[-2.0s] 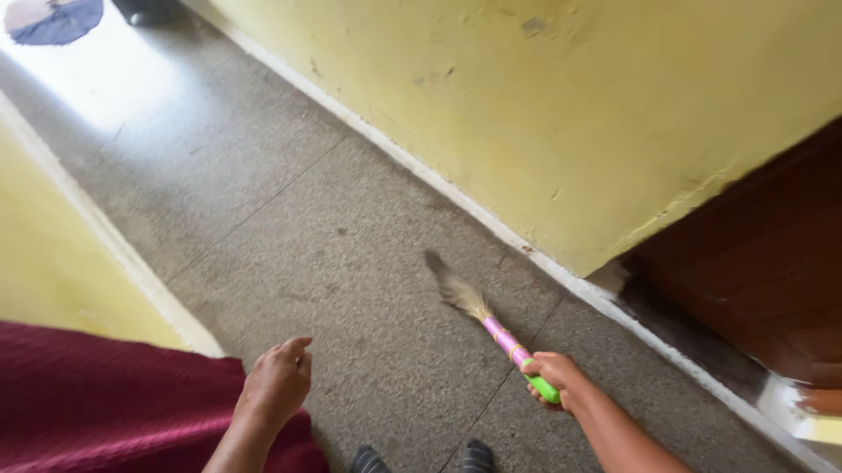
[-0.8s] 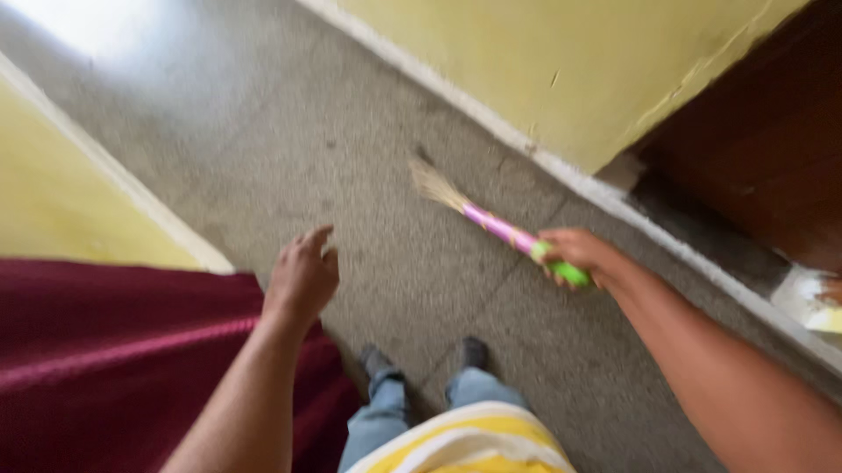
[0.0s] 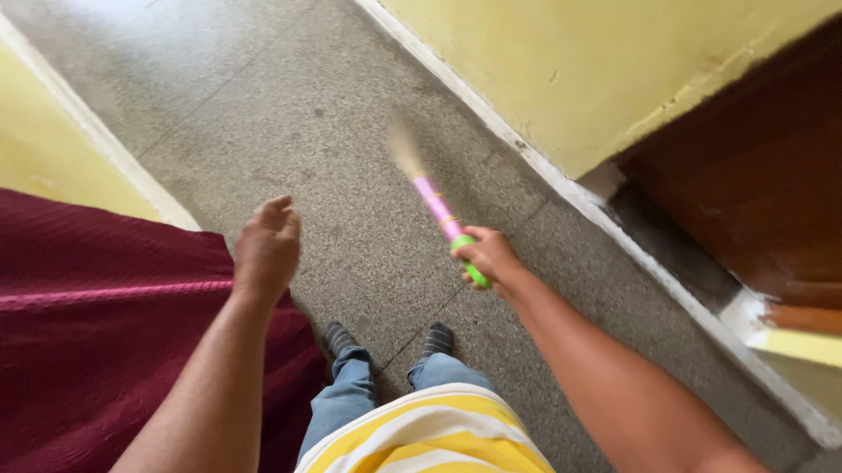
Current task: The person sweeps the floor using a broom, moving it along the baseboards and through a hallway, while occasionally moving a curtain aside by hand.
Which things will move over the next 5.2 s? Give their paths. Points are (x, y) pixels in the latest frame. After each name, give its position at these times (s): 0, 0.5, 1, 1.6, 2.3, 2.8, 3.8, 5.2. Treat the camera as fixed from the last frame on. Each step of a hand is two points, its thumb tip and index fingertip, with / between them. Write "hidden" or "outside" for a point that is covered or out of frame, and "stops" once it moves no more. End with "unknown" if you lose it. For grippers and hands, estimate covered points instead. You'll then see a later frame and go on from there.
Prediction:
grass broom with pink and green handle: (432, 198) (456, 201) (417, 174) (372, 121) (475, 171) (502, 214) (513, 227) (388, 105)
left hand: (295, 218)/(290, 202) (254, 212)/(249, 197) (269, 181)/(268, 171) (221, 121)/(227, 118) (311, 133)/(314, 132) (407, 172)/(405, 166) (408, 186)/(405, 177) (261, 100)/(268, 99)
right hand: (455, 255)/(463, 229) (472, 243)/(473, 246) (448, 214)/(452, 207) (372, 166)/(387, 160) (477, 210)/(474, 217) (522, 262)/(528, 256) (536, 275)/(545, 266) (419, 141)/(422, 149)

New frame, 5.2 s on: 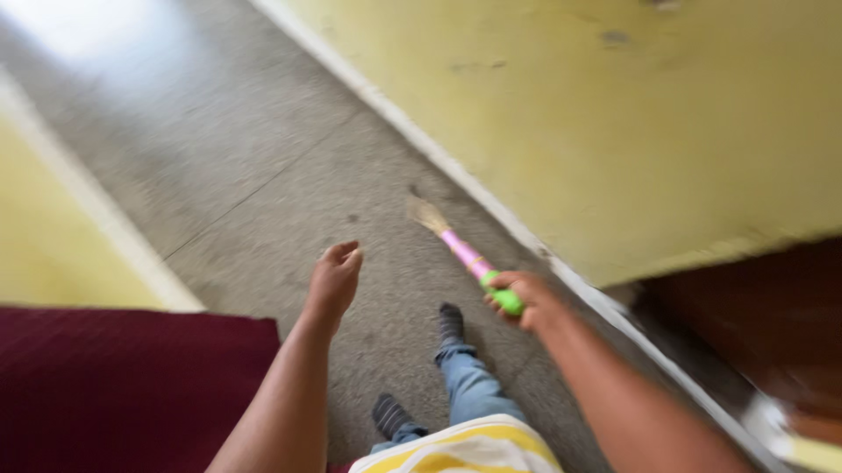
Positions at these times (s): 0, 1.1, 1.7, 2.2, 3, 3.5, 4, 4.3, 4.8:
grass broom with pink and green handle: (458, 246) (409, 187) (387, 142) (385, 161) (240, 199) (256, 95) (245, 171) (258, 101) (186, 142)
left hand: (357, 256)/(354, 248) (291, 231)/(282, 229) (308, 180)/(302, 179) (229, 194)/(229, 193) (151, 197)/(154, 200) (145, 147)/(148, 155) (137, 164)/(143, 174) (128, 161)/(131, 170) (112, 143)/(119, 148)
right hand: (489, 282)/(489, 287) (440, 201)/(442, 207) (416, 157)/(420, 163) (398, 186)/(403, 193) (307, 194)/(302, 186) (295, 135)/(306, 132) (313, 151)/(316, 140) (307, 119)/(325, 119) (259, 120)/(262, 112)

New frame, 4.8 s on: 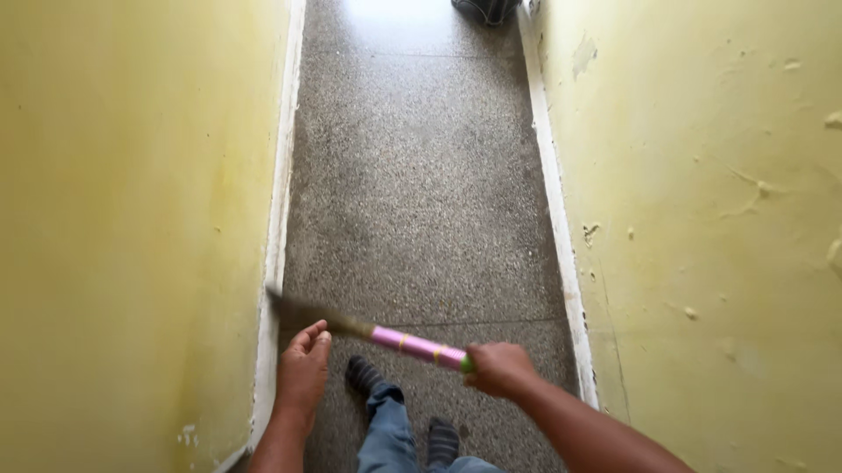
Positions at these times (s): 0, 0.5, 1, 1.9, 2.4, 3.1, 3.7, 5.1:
grass broom with pink and green handle: (384, 336) (419, 233) (358, 229) (421, 141) (448, 113) (484, 156) (519, 245) (516, 278)
left hand: (326, 334)/(328, 323) (273, 250)/(276, 246) (257, 198)/(260, 197) (307, 125)/(304, 128) (347, 110)/(347, 111) (387, 72)/(391, 82) (422, 78)/(425, 86) (454, 135)/(459, 136)
right hand: (466, 380)/(473, 361) (430, 297)/(449, 299) (410, 276)/(424, 264) (445, 190)/(457, 192) (443, 162)/(454, 172) (444, 176)/(445, 189) (487, 247)/(482, 254) (481, 322)/(478, 325)

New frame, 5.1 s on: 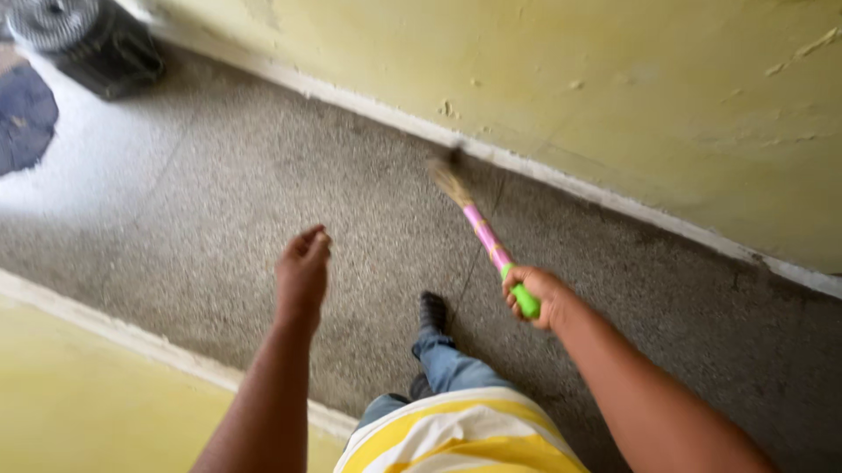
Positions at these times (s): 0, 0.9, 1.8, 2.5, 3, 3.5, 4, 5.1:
grass broom with pink and green handle: (480, 227) (499, 231) (388, 158) (180, 49) (121, 87) (26, 124) outside (151, 204)
left hand: (325, 238)/(324, 227) (301, 312)/(297, 301) (273, 250)/(272, 250) (81, 120)/(84, 129) (44, 154)/(54, 164) (45, 219)/(65, 234) (30, 177)/(58, 199) (128, 209)/(140, 219)
right hand: (507, 281)/(508, 285) (533, 253)/(535, 259) (431, 186)/(434, 187) (249, 23)/(243, 37) (143, 28)/(151, 55) (36, 52)/(40, 83) outside (34, 190)/(38, 210)

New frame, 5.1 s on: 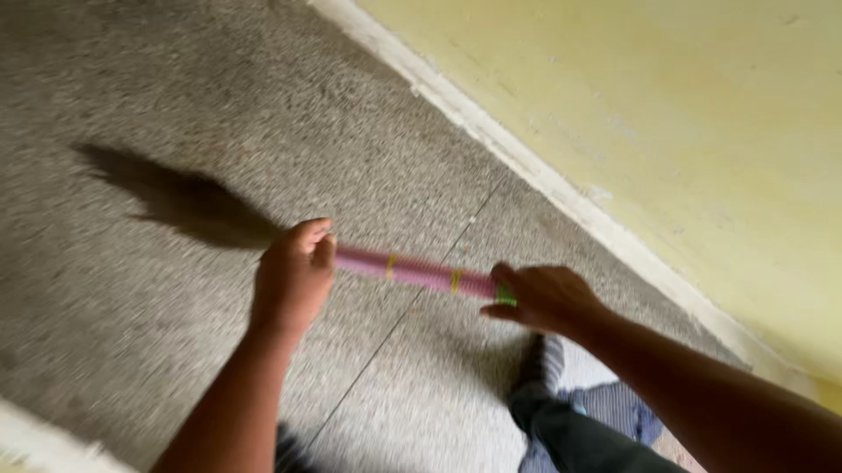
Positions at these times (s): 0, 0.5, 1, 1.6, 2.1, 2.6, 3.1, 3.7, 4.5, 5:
grass broom with pink and green handle: (342, 258) (352, 168) (438, 210) (424, 236) (423, 177) (365, 193) (301, 294) (288, 341) (288, 340) (322, 241)
left hand: (332, 233)/(328, 218) (335, 166)/(331, 150) (388, 230)/(381, 208) (349, 264)/(342, 236) (324, 251)/(310, 227) (310, 251)/(298, 221) (304, 253)/(291, 215) (314, 246)/(306, 209) (326, 251)/(325, 218) (306, 261)/(301, 225)
right hand: (500, 315)/(506, 283) (487, 231)/(504, 219) (555, 273)/(585, 257) (538, 302)/(565, 279) (496, 267)/(516, 247) (477, 295)/(480, 244) (447, 324)/(438, 290) (427, 340)/(418, 304) (406, 331)/(391, 297) (396, 278)/(414, 254)

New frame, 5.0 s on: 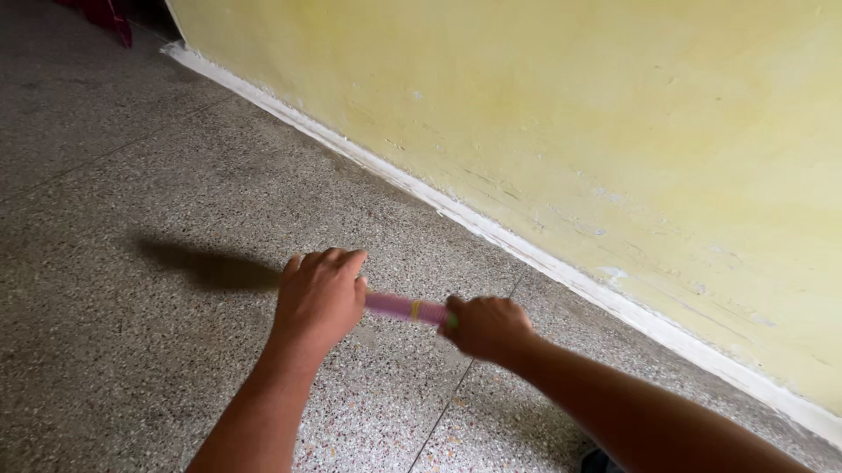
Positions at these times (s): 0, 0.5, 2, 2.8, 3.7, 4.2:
grass broom with pink and green handle: (368, 301) (244, 355) (362, 249) (382, 222) (404, 212) (361, 251)
left hand: (363, 280)/(361, 253) (335, 264)/(325, 234) (323, 269)/(312, 239) (298, 273)/(284, 251) (308, 275)/(295, 247) (313, 265)/(303, 242)
right hand: (438, 334)/(453, 318) (464, 351)/(451, 309) (483, 309)/(494, 299) (489, 301)/(483, 264) (474, 302)/(471, 252) (454, 336)/(442, 283)

